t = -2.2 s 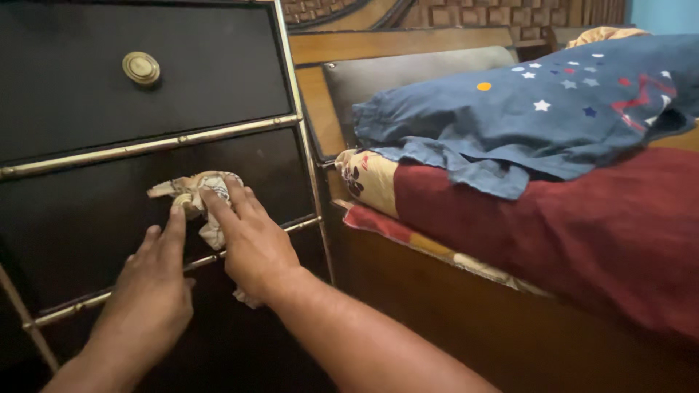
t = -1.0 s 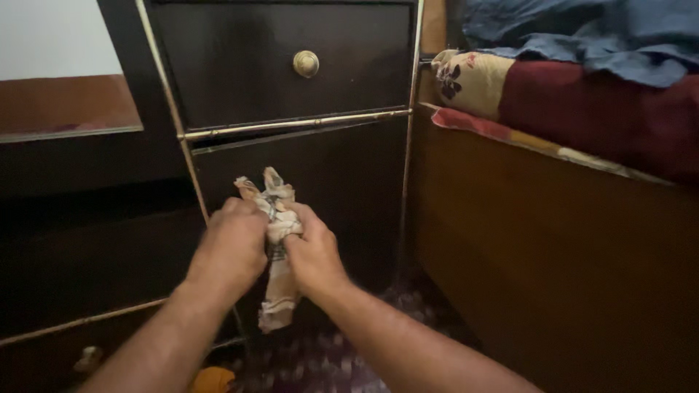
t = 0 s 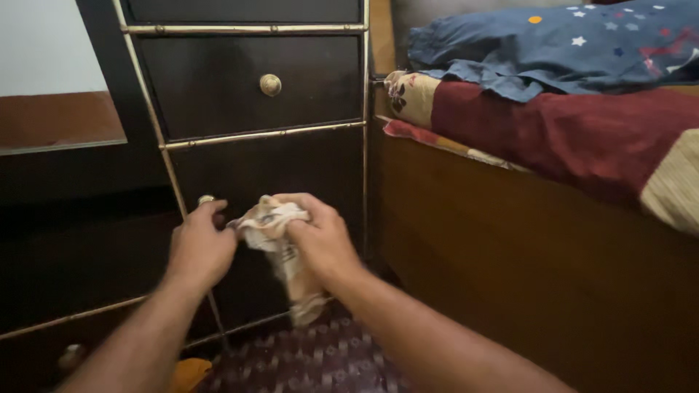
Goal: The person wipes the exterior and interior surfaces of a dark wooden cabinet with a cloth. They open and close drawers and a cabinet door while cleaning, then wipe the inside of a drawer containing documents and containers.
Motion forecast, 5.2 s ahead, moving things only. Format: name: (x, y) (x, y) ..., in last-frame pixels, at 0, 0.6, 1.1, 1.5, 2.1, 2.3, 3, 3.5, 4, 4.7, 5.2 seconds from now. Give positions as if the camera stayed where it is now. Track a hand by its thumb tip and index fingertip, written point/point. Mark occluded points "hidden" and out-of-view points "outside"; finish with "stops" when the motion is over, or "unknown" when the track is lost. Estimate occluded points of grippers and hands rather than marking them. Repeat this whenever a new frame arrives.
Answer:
cream striped cloth: (280, 235) (238, 231) (220, 269) (260, 306) (345, 307) (407, 306) (425, 246) (447, 208) (448, 156) (425, 122) (423, 118)
dark wooden cabinet door: (278, 231) (278, 231) (277, 226) (289, 231) (333, 249) (372, 250) (409, 241) (409, 241) (432, 228) (431, 234) (413, 226)
left hand: (231, 229)/(221, 204) (203, 225)/(207, 195) (188, 207)/(194, 197) (222, 238)/(220, 208) (324, 259)/(303, 209) (393, 250)/(371, 204) (428, 254)/(417, 226) (459, 228)/(442, 185) (475, 184)/(450, 148) (465, 140)/(460, 127) (430, 130)/(433, 126)
right hand: (288, 227)/(273, 201) (237, 202)/(234, 195) (197, 231)/(205, 201) (227, 246)/(232, 229) (358, 290)/(347, 255) (411, 293)/(414, 267) (419, 270)/(432, 229) (477, 258)/(476, 213) (503, 212)/(528, 170) (465, 132)/(466, 113) (440, 163)/(445, 170)

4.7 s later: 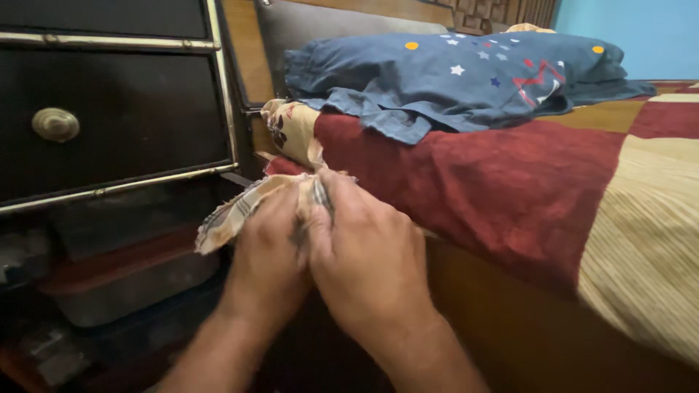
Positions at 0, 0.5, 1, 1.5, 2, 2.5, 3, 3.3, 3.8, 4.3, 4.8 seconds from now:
cream striped cloth: (273, 191) (278, 178) (252, 164) (284, 170) (254, 164) (283, 175) (275, 176) (277, 182) (268, 185) (280, 220) (288, 243)
dark wooden cabinet door: (300, 327) (288, 305) (269, 272) (277, 283) (266, 273) (287, 303) (279, 291) (288, 303) (275, 309) (238, 213) (244, 240)
left hand: (324, 211)/(320, 192) (287, 194)/(294, 184) (255, 171)/(253, 168) (296, 186)/(300, 186) (253, 175)/(250, 170) (298, 195)/(306, 183) (286, 179)/(292, 179) (285, 192)/(301, 207) (281, 187)/(288, 202) (303, 230)/(300, 209) (314, 252)/(310, 206)
right hand: (317, 209)/(320, 180) (302, 236)/(311, 241) (301, 231)/(313, 239) (313, 236)/(318, 244) (298, 235)/(315, 248) (302, 233)/(306, 239) (308, 242)/(313, 248) (306, 243)/(310, 247) (294, 227)/(299, 238) (311, 172)/(301, 170) (302, 184)/(273, 191)

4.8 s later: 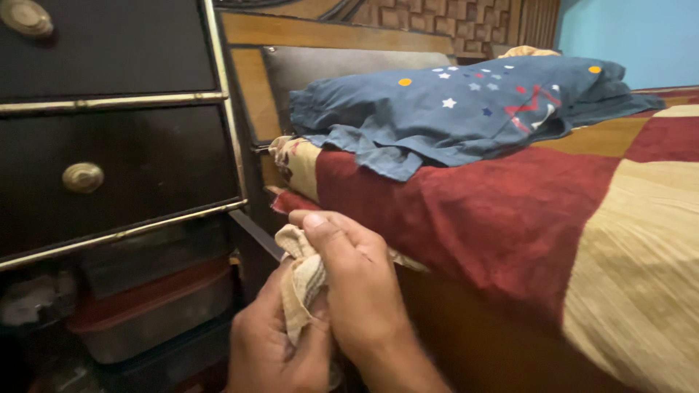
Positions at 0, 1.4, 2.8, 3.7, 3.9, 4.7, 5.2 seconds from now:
cream striped cloth: (301, 278) (282, 251) (171, 293) (105, 377) outside (214, 345) outside
dark wooden cabinet door: (259, 273) (310, 334) (216, 242) (196, 271) (197, 274) (203, 272) (208, 369)
left hand: (326, 288)/(321, 242) (287, 260)/(282, 231) (181, 295)/(188, 253) (51, 343)/(110, 288) (28, 352)/(107, 295) (124, 343)/(208, 312) (121, 359)/(201, 295)
right hand: (313, 221)/(286, 227) (325, 266)/(302, 252) (177, 311)/(195, 270) (112, 379)/(116, 312) outside/(96, 315) outside outside

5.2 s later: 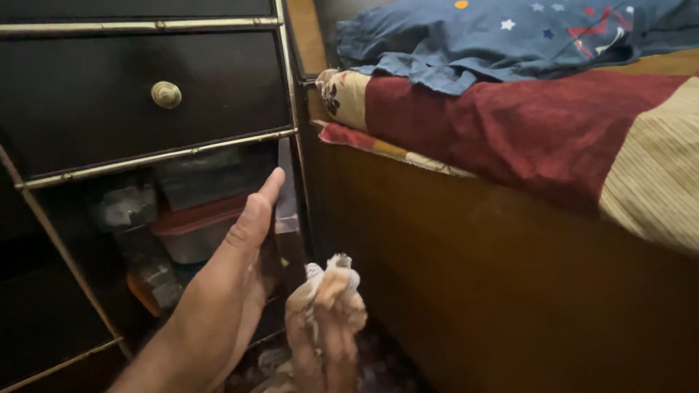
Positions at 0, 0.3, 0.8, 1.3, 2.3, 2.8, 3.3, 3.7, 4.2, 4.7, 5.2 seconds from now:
cream striped cloth: (328, 293) (358, 228) (389, 193) (422, 208) (348, 217) (333, 266) (356, 202) (339, 228) (346, 240) (348, 273) (345, 188)
dark wooden cabinet door: (289, 251) (309, 253) (332, 266) (363, 279) (345, 251) stops
left hand: (249, 201)/(288, 183) (290, 234)/(320, 211) (346, 276)/(356, 244) (336, 308)/(314, 263) (301, 267)/(297, 243) (324, 265)/(328, 235) (387, 249)/(360, 201) (401, 272)/(362, 227) (375, 269)/(346, 225) (332, 263)/(337, 239) (361, 203)/(348, 171)
right hand: (288, 323)/(305, 288) (317, 296)/(339, 239) (355, 240)/(373, 181) (391, 232)/(397, 174) (344, 267)/(325, 220) (342, 290)/(331, 233) (380, 256)/(367, 232) (359, 234)/(347, 216) (359, 233)/(347, 221) (362, 233)/(351, 224) (367, 232)/(370, 188)

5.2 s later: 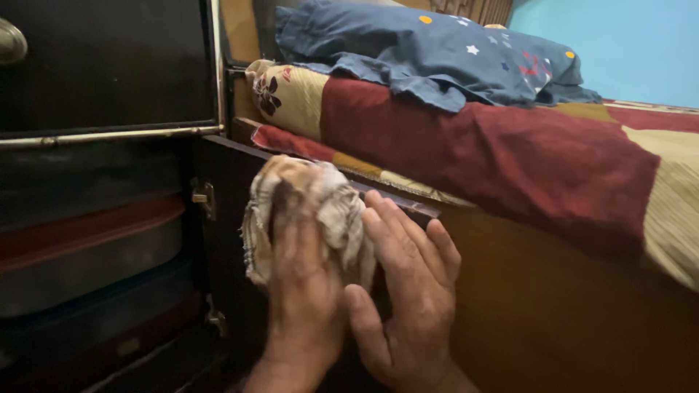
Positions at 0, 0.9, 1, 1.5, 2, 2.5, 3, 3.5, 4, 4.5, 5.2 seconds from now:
cream striped cloth: (309, 213) (240, 173) (240, 189) (228, 218) (223, 227) (236, 211) (244, 281) (235, 279) (232, 208) (259, 285) (327, 384)
left hand: (332, 233)/(313, 191) (303, 193)/(261, 160) (327, 218)/(291, 176) (258, 215)/(232, 200) (271, 245)/(252, 220) (312, 237)/(286, 200) (289, 269)/(262, 247) (261, 262)/(246, 256) (315, 233)/(280, 199) (295, 252)/(282, 231) (257, 321)/(271, 290)
right hand: (359, 278)/(365, 220) (300, 197)/(309, 166) (287, 198)/(301, 176) (269, 193)/(290, 160) (273, 195)/(291, 150) (269, 196)/(291, 151) (273, 193)/(289, 156) (273, 196)/(289, 154) (271, 193)/(291, 153) (265, 200)/(275, 155) (257, 246)/(240, 221)

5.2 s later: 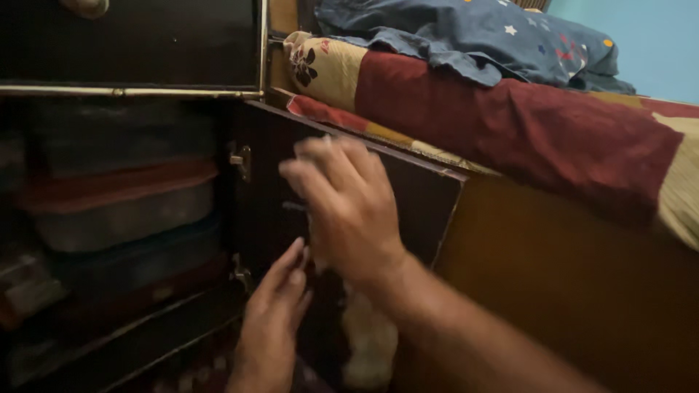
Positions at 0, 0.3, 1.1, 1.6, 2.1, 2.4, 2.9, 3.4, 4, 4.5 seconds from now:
cream striped cloth: (360, 317) (327, 363) (324, 348) (280, 281) (179, 311) (166, 306) (152, 309) (93, 343) (185, 296) (160, 309)
left hand: (293, 264)/(303, 242) (306, 334)/(276, 275) (299, 326)/(272, 298) (297, 354)/(279, 323) outside/(141, 354) outside/(98, 356) outside/(95, 364) outside/(78, 358) outside/(105, 371) outside/(110, 374)
right hand: (303, 190)/(288, 165) (303, 328)/(282, 275) (301, 311)/(276, 274) (291, 346)/(278, 310) (202, 300)/(219, 273) (165, 308)/(190, 278) (164, 323)/(158, 305) (106, 372)/(103, 342) (185, 308)/(206, 278) (187, 314)/(193, 293)

